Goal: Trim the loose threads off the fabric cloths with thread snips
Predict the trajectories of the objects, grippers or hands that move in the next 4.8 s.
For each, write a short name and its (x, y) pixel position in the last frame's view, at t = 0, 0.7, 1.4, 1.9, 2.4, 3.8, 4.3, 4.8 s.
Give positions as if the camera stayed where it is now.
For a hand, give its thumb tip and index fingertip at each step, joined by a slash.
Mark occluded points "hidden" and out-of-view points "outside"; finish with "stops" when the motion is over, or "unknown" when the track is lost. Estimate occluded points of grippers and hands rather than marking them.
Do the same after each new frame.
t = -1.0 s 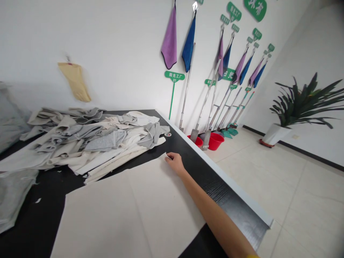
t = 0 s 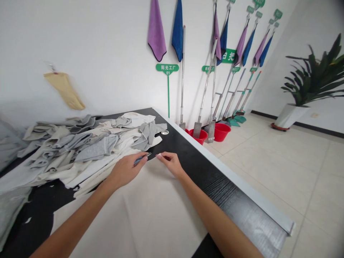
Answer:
large off-white cloth: (132, 214) (133, 214) (132, 218) (132, 219) (130, 222) (130, 225) stops
left hand: (147, 158)/(148, 155) (152, 161)/(153, 159) (150, 163)/(151, 161) (151, 163)/(151, 162) (151, 162)/(151, 163) (150, 163)/(151, 161) (152, 162)/(152, 162) (150, 160)/(150, 160)
right hand: (157, 156)/(156, 158) (153, 163)/(154, 167) (152, 164)/(153, 168) (153, 164)/(154, 168) stops

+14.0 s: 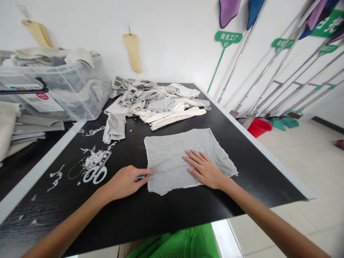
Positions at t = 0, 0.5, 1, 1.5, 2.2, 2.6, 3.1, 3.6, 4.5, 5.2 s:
blue thread snips: (142, 177) (141, 190) (146, 181) (147, 181) (146, 189) (148, 187) (148, 188) (149, 191) (150, 188) (159, 185)
left hand: (149, 178)/(155, 170) (145, 192)/(154, 184) (153, 184)/(156, 185) (153, 185)/(158, 181) (153, 190)/(157, 192) (157, 188)/(155, 194) (156, 189)/(157, 194) (156, 193)/(158, 198) (155, 191)/(160, 179) (160, 191)/(162, 183)
right hand: (190, 172)/(183, 158) (176, 201)/(169, 185) (164, 193)/(158, 181) (165, 188)/(160, 185) (163, 193)/(159, 193) (160, 195)/(154, 191) (159, 196)/(154, 193) (161, 191)/(161, 194) (166, 185)/(167, 187) (168, 185)/(168, 187)

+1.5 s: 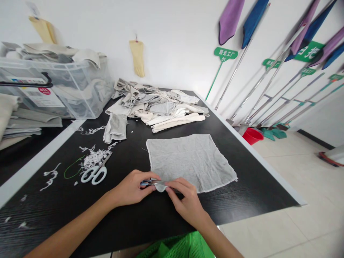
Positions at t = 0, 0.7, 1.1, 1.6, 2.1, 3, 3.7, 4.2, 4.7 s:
blue thread snips: (149, 183) (148, 190) (150, 188) (151, 189) (152, 193) (154, 189) (163, 186) (165, 186) (133, 190)
left hand: (156, 186)/(160, 183) (156, 192)/(159, 194) (160, 190)/(157, 196) (160, 191)/(159, 196) (160, 194)/(161, 200) (159, 192)/(164, 180) (164, 192)/(165, 185) (164, 190)/(162, 189) (133, 199)/(139, 184)
right hand: (168, 190)/(163, 187) (166, 195)/(162, 194) (163, 196)/(158, 192) (162, 197)/(158, 194) (165, 192)/(165, 195) (170, 186)/(171, 189) (172, 186)/(173, 188) (172, 185)/(173, 189) (177, 183)/(177, 187)

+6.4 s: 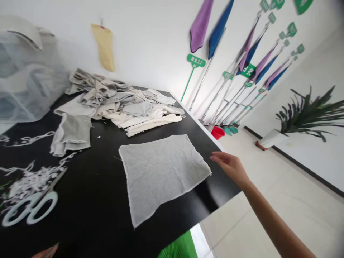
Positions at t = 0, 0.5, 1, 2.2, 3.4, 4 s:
blue thread snips: hidden hidden (197, 189) (210, 169) (219, 173) (219, 175)
gray hemmed cloth: (160, 171) (160, 171) (173, 161) (176, 159) (179, 160) (180, 161)
right hand: (212, 157)/(210, 153) (212, 173)/(211, 171) (223, 173)/(218, 171) (225, 173)/(222, 172) (229, 176)/(228, 174) (230, 176)/(228, 175)

